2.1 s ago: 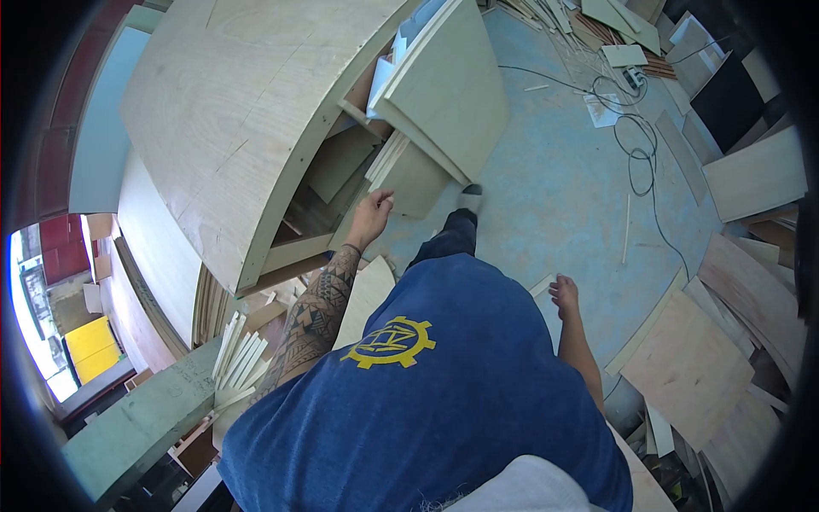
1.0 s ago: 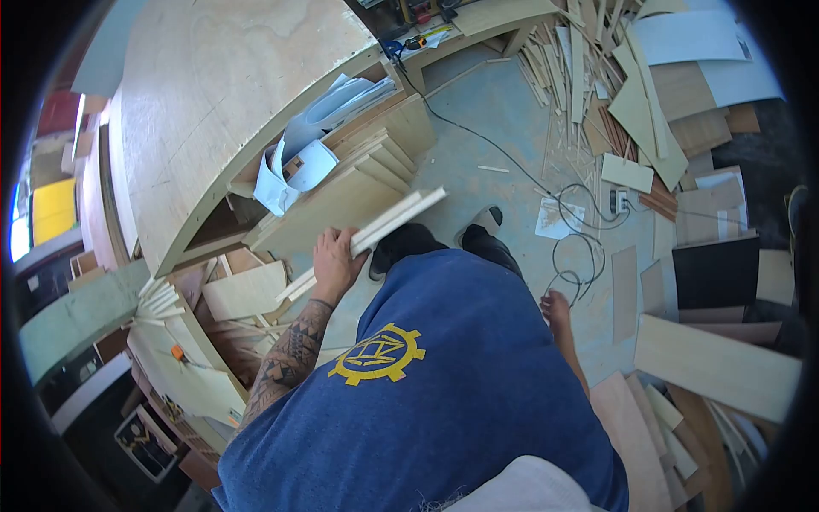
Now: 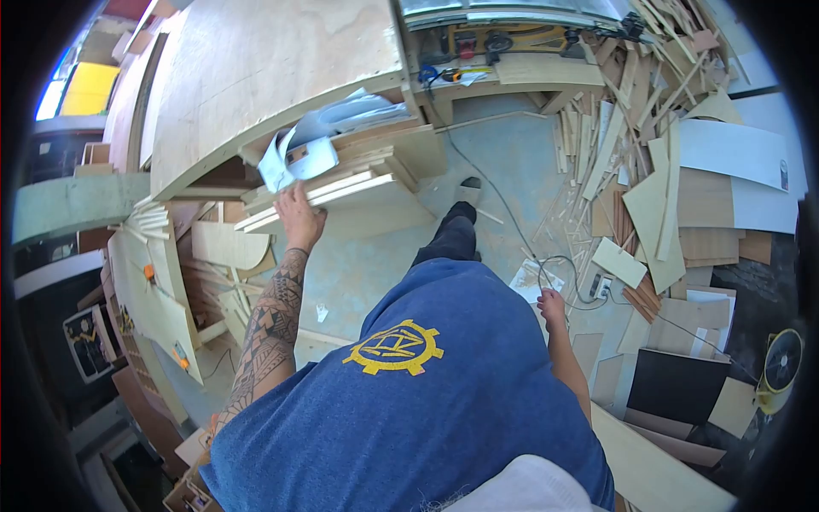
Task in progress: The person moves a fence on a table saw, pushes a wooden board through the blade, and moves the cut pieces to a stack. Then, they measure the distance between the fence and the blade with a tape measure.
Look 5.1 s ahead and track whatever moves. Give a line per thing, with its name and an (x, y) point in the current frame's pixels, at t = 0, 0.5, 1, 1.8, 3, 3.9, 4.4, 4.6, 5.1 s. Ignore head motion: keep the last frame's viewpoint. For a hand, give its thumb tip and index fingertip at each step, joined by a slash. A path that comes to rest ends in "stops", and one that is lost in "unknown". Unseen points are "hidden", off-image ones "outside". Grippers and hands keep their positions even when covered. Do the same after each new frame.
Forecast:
bundle of plywood boards: (339, 205) (342, 147) (344, 131) (354, 112) stops
metal table saw fence: hidden outside outside outside outside outside (596, 6) (600, 8) outside
left hand: (320, 208)/(299, 179) (320, 157)/(292, 131) (319, 152)/(288, 128) (501, 117)/(483, 127) (471, 113)/(458, 121) (629, 0)/outside (628, 5)/outside (627, 5)/outside outside
right hand: (541, 285)/(540, 287) (551, 246)/(548, 251) (585, 122)/(581, 130) (605, 32)/(589, 31) (616, 46)/(611, 49) (608, 55)/(601, 59) (601, 43)/(600, 50) (606, 42)/(600, 49) (606, 73)/(603, 83)

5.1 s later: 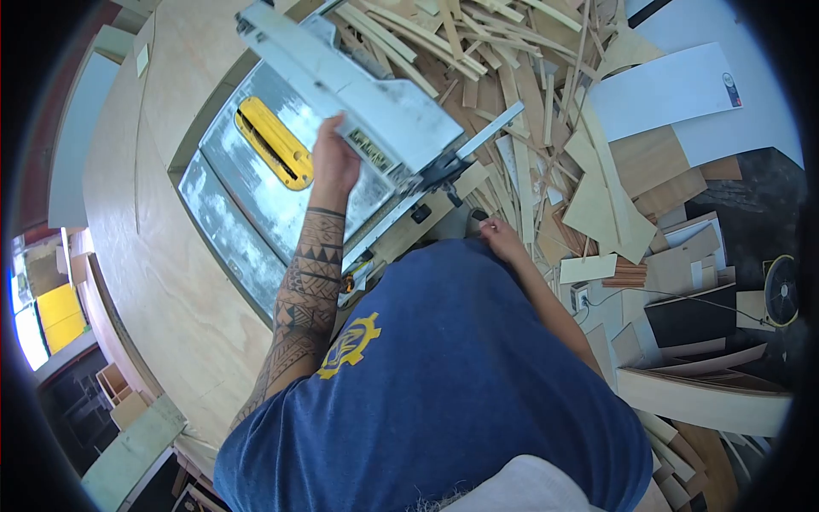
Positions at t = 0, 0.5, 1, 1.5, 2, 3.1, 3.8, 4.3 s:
metal table saw fence: (348, 96) (342, 79) (389, 45) (383, 46) (449, 6) (471, 5) stops
left hand: (340, 111)/(354, 103) (351, 77)/(357, 72) (402, 43)/(408, 41) (397, 42)/(401, 45) (461, 5)/(448, 10) (401, 263)/(392, 259) (389, 297)/(380, 295) (357, 282)/(355, 276)
right hand: (480, 219)/(483, 221) (500, 182)/(509, 156) (522, 171)/(549, 132) (537, 165)/(555, 135) (536, 67)/(565, 49) (552, 117)/(515, 128) (557, 95)/(535, 103) (494, 254)/(500, 248)

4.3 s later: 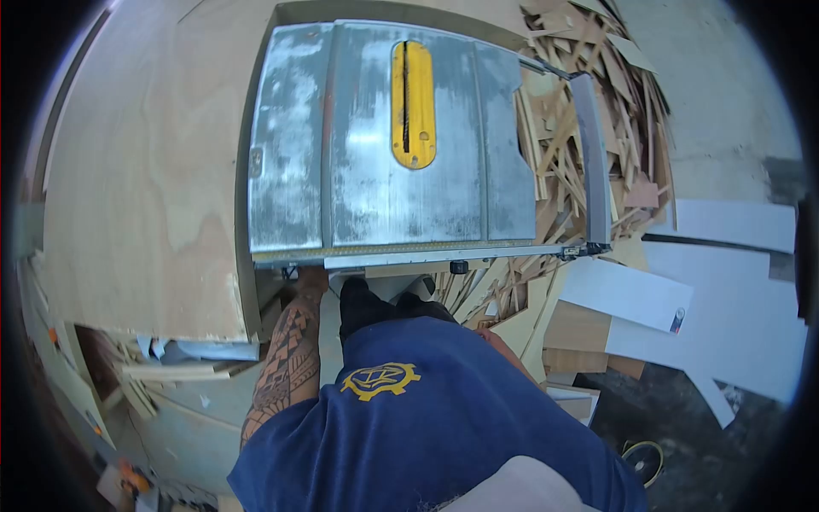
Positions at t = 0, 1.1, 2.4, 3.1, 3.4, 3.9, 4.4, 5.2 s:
metal table saw fence: (594, 156) (594, 156) (590, 158) (590, 159) (598, 168) (597, 173) (604, 175) (605, 168)
yellow tape measure: hidden (391, 256) (237, 246) (258, 257) (234, 228) (263, 162) (242, 147) (320, 135)
left hand: (323, 269)/(321, 261) (415, 268)/(408, 252) (241, 251)/(244, 249) (268, 264)/(270, 259) (246, 231)/(245, 226) (285, 166)/(283, 165) (266, 148)/(265, 149) (337, 131)/(332, 132)
right hand: (470, 331)/(471, 328) (451, 241)/(443, 245) (608, 217)/(592, 217) (579, 221)/(581, 220) (558, 235)/(568, 238) (470, 256)/(464, 252) (468, 256)/(451, 257) (469, 257)/(461, 254)

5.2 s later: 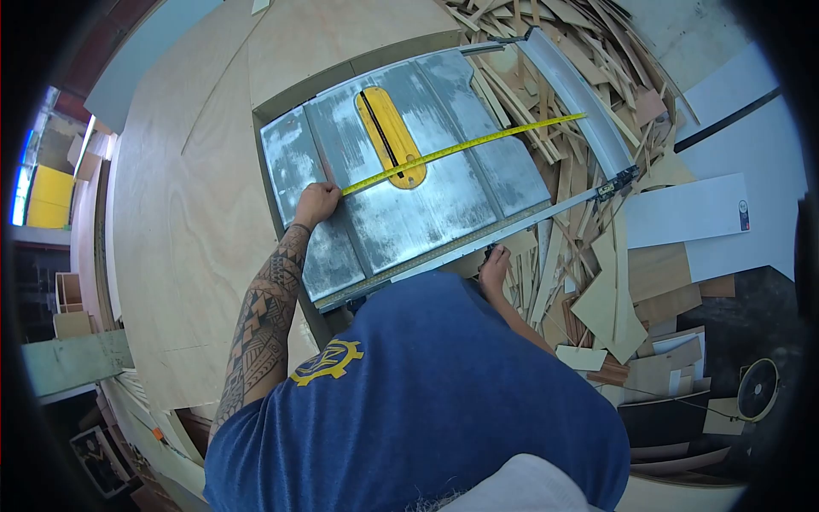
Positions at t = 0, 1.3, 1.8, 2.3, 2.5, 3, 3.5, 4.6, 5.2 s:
metal table saw fence: (580, 100) (594, 96) (602, 97) (612, 96) (599, 90) (599, 90) (599, 90) (599, 93) (605, 95)
yellow tape measure: (334, 195) (359, 178) (370, 172) (377, 168) (376, 169) (377, 172) (312, 202) (314, 199) (323, 193)
left hand: (338, 186)/(336, 188) (357, 168)/(355, 169) (371, 165)/(367, 165) (380, 160)/(376, 162) (377, 161)/(372, 163) (383, 162)/(374, 166) (312, 203)/(311, 198) (314, 192)/(312, 192) (323, 188)/(321, 187)
right hand: (501, 241)/(496, 242) (500, 241)/(486, 245) (499, 239)/(485, 246) (502, 239)/(485, 246) (510, 238)/(499, 249) (458, 155)/(466, 130) unknown

